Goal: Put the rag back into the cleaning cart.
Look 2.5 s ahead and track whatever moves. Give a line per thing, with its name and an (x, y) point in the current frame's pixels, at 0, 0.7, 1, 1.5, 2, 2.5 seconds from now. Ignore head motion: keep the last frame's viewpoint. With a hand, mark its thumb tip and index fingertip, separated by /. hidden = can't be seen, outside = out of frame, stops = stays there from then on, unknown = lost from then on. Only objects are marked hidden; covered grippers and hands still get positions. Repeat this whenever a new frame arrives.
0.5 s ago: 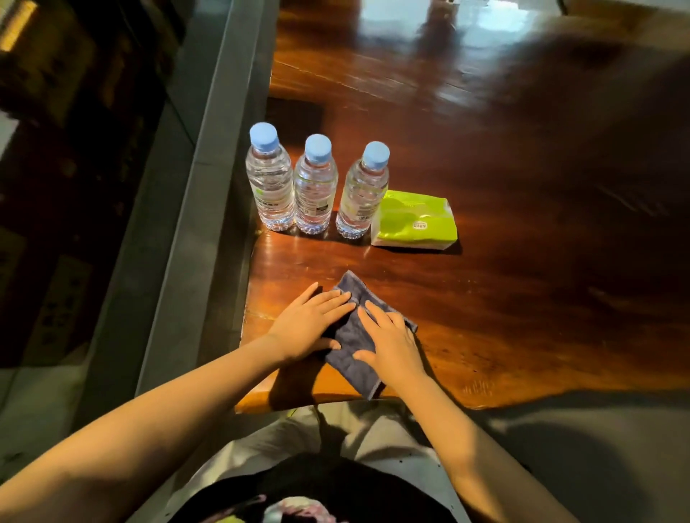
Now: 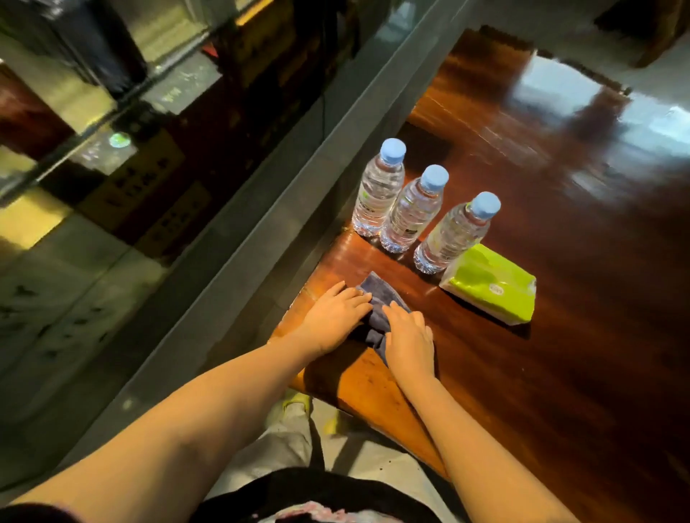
dark gray rag: (376, 314) (196, 395) outside hidden hidden hidden
left hand: (364, 314)/(374, 303) (170, 411)/(163, 404) outside unknown
right hand: (395, 325)/(386, 303) (203, 379)/(184, 366) outside unknown

